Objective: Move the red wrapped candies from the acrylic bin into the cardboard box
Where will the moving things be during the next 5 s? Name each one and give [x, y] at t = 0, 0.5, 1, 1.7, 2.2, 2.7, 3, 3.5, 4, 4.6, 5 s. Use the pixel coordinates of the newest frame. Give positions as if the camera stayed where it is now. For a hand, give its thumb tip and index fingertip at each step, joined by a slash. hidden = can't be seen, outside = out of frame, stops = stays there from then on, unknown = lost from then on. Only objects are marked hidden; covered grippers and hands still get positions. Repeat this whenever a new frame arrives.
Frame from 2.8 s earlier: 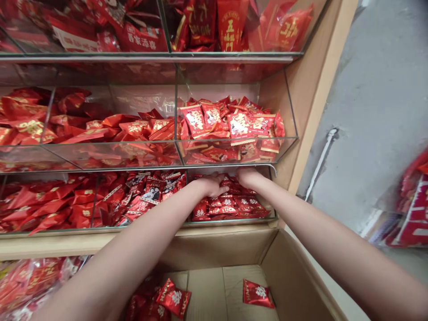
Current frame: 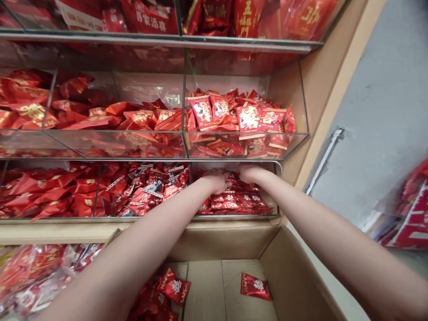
left hand: [234, 185]/[230, 174] [234, 184]/[231, 175] [233, 185]/[231, 178] [207, 204]/[210, 207] [202, 217]/[214, 211] [205, 226]/[212, 220] stops
right hand: [239, 178]/[237, 178] [239, 202]/[246, 196] [235, 201]/[239, 198] [222, 199]/[222, 200] [209, 198]/[209, 194] [203, 175]/[204, 178] [208, 182]/[206, 175] [207, 167]/[205, 162] [212, 175]/[211, 175] [220, 177]/[220, 180] [221, 183]/[217, 178]

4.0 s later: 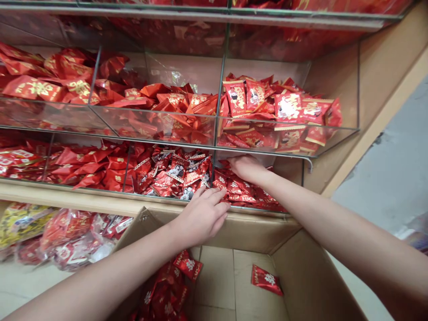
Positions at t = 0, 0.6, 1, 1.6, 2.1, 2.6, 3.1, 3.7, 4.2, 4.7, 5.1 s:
left hand: [226, 214]/[231, 208] [225, 215]/[232, 208] [225, 215]/[230, 208] [225, 215]/[231, 208] [225, 215]/[231, 208] [224, 215]/[231, 208] [224, 215]/[231, 209] [223, 215]/[231, 208] [223, 216]/[231, 208] [223, 216]/[234, 208] [231, 199]/[228, 189]
right hand: [231, 165]/[230, 165] [239, 168]/[239, 171] [239, 174]/[236, 169] [240, 166]/[238, 162] [229, 180]/[230, 168] [241, 170]/[235, 164] [263, 171]/[258, 168] [264, 180]/[262, 181] [270, 185]/[268, 182] [266, 164]/[265, 165] [252, 241]/[239, 229]

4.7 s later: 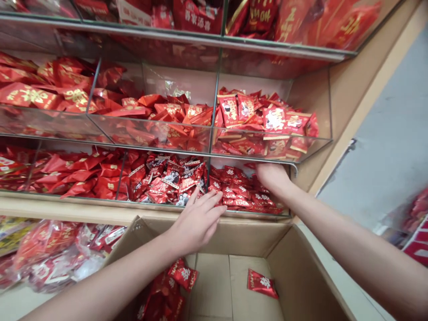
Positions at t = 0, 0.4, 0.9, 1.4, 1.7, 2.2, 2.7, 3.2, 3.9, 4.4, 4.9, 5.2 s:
red wrapped candy packet: hidden [225, 222] [227, 227] [227, 233] [251, 190] hidden hidden hidden hidden hidden hidden hidden
left hand: [219, 220]/[229, 212] [227, 204]/[223, 194] [228, 212]/[228, 215] [225, 208]/[224, 219] [227, 214]/[227, 214] [225, 232]/[227, 232] [227, 236]/[228, 236] stops
right hand: [258, 169]/[257, 170] [247, 243]/[235, 232] [235, 226]/[238, 233] [237, 250]/[230, 230] [255, 195]/[256, 193] [258, 184]/[255, 184] [260, 182]/[261, 179] [258, 178]/[260, 183] [247, 165]/[247, 161] [253, 184]/[250, 177] [248, 185]/[245, 177] [245, 187]/[243, 181]

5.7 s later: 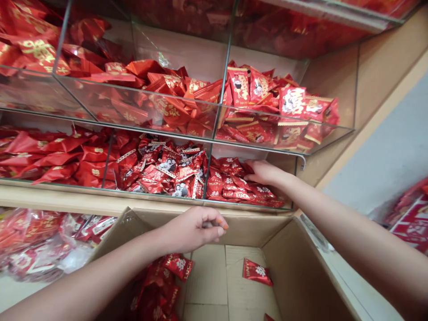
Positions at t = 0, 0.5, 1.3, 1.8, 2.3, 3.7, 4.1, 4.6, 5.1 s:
right hand: [245, 178]/[241, 165] [238, 167]/[234, 161] [223, 169]/[219, 166] [211, 164]/[216, 163] unknown

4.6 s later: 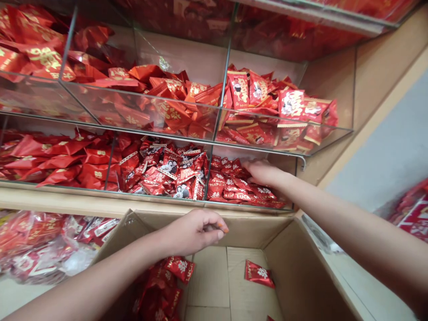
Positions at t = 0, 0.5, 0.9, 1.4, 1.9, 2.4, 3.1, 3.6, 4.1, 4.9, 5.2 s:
right hand: [249, 181]/[243, 169] [248, 175]/[243, 170] [248, 172]/[244, 171] [244, 171]/[247, 175] [239, 171]/[242, 173] [241, 172]/[241, 173] [248, 174]/[247, 173] [234, 172]/[231, 166] [250, 180]/[244, 174] [260, 176]/[260, 170] [257, 170]/[257, 172]

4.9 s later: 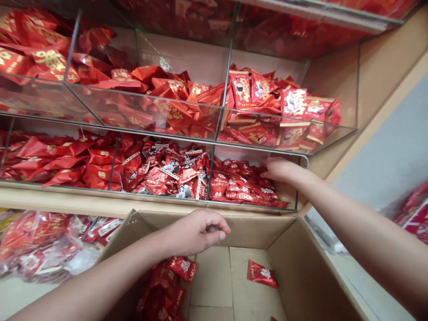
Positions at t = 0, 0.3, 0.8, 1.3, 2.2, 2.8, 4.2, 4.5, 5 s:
red wrapped candy packet: hidden hidden [260, 179] [232, 233] [227, 236] [225, 235] [241, 189] hidden hidden
left hand: [226, 235]/[230, 238] [227, 235]/[229, 239] [236, 223]/[241, 219] [232, 218]/[237, 218] [233, 222]/[235, 221] [235, 222]/[236, 221] [221, 206]/[231, 210] [222, 205]/[228, 213] [222, 208]/[227, 216]
right hand: [262, 175]/[262, 169] [259, 170]/[258, 171] [273, 187]/[266, 187] [260, 190]/[256, 191] [259, 175]/[252, 170] [252, 177]/[249, 169] [260, 205]/[254, 204] [265, 167]/[262, 167] [258, 173]/[255, 174]

